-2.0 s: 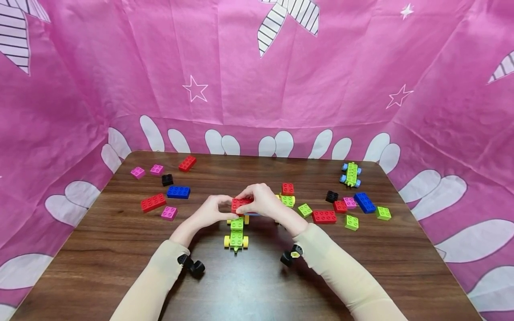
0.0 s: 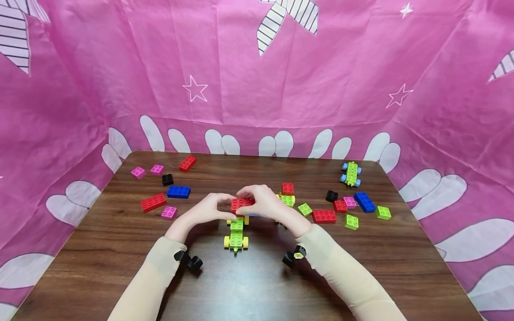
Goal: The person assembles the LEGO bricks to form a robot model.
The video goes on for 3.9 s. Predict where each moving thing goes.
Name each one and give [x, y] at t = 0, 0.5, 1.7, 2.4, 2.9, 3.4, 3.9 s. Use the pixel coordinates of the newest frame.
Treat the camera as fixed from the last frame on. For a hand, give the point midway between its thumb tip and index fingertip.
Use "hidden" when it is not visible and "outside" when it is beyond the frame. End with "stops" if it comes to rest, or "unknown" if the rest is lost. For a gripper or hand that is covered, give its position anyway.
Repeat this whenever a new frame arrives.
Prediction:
green brick car with yellow wheels: [288, 203] [288, 203] [288, 203] [284, 208] [284, 209] [281, 217] [276, 223]
left hand: [242, 211] [248, 203] [277, 206] [277, 209] [276, 210] [274, 205] [272, 201]
right hand: [241, 205] [260, 188] [294, 186] [292, 191] [292, 193] [287, 199] [283, 204]

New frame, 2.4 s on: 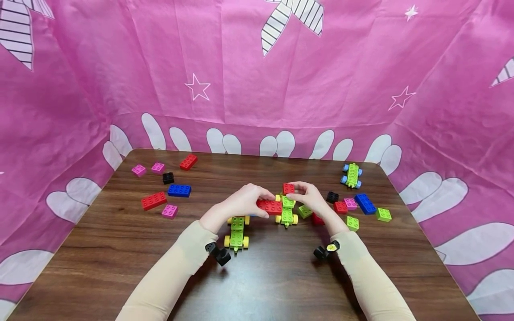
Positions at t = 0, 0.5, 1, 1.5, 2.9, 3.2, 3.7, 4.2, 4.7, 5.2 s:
green brick car with yellow wheels: [288, 209] [287, 210] [284, 218] [279, 224] [277, 228] stops
left hand: [278, 210] [277, 210] [275, 205] [274, 202] [277, 201] [278, 202] [279, 202] [283, 201] stops
right hand: [293, 192] [293, 193] [289, 200] [284, 204] [280, 207] stops

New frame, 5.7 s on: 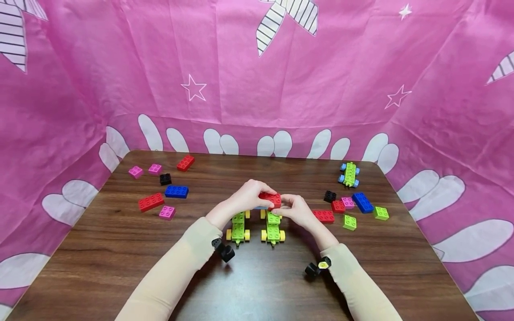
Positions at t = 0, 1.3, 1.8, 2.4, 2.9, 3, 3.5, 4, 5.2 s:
left hand: [281, 202] [281, 202] [281, 202] [281, 202] [281, 202] [281, 201] [278, 193] [256, 183] [184, 176]
right hand: [277, 208] [277, 208] [277, 208] [278, 208] [278, 209] [278, 209] [278, 205] [269, 198] [260, 201]

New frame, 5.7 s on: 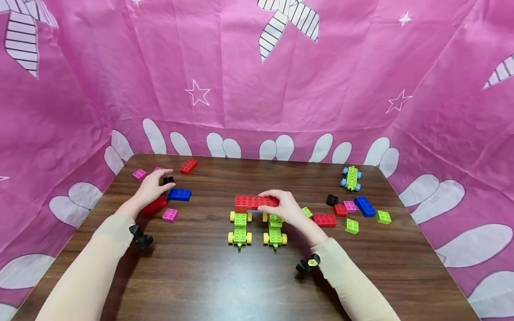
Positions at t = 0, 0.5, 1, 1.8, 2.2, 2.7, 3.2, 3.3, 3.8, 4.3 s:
small black square brick: [168, 181] [169, 181] [168, 182] [171, 179] [183, 172] [203, 174] [218, 181] [221, 184] [230, 192] [233, 194]
left hand: [175, 178] [173, 180] [173, 181] [175, 176] [187, 172] [208, 176] [225, 185] [228, 187] [237, 195] [240, 197]

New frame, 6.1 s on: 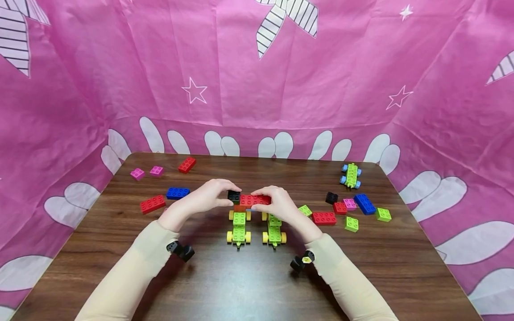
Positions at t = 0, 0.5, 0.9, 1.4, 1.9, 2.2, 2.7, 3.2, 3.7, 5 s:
small black square brick: [332, 198] [332, 198] [332, 198] [332, 198] [332, 198] [332, 198] [332, 198] [332, 198] [331, 198] [319, 188]
left hand: [241, 199] [241, 199] [241, 199] [241, 200] [251, 197] [262, 194] [274, 196] [277, 202] stops
right hand: [255, 202] [255, 202] [255, 202] [256, 201] [268, 191] [287, 188] [320, 187] [333, 190] [336, 196] [324, 188]

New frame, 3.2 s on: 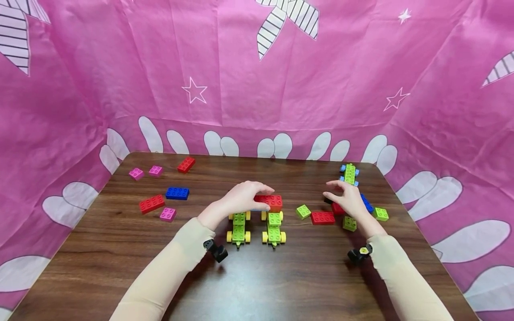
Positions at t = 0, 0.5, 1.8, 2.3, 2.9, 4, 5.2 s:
small black square brick: [328, 199] [330, 198] [318, 188] [301, 188] [287, 194] [283, 197] [283, 197]
right hand: [332, 190] [334, 195] [322, 188] [304, 188] [289, 195] [284, 199] [283, 200]

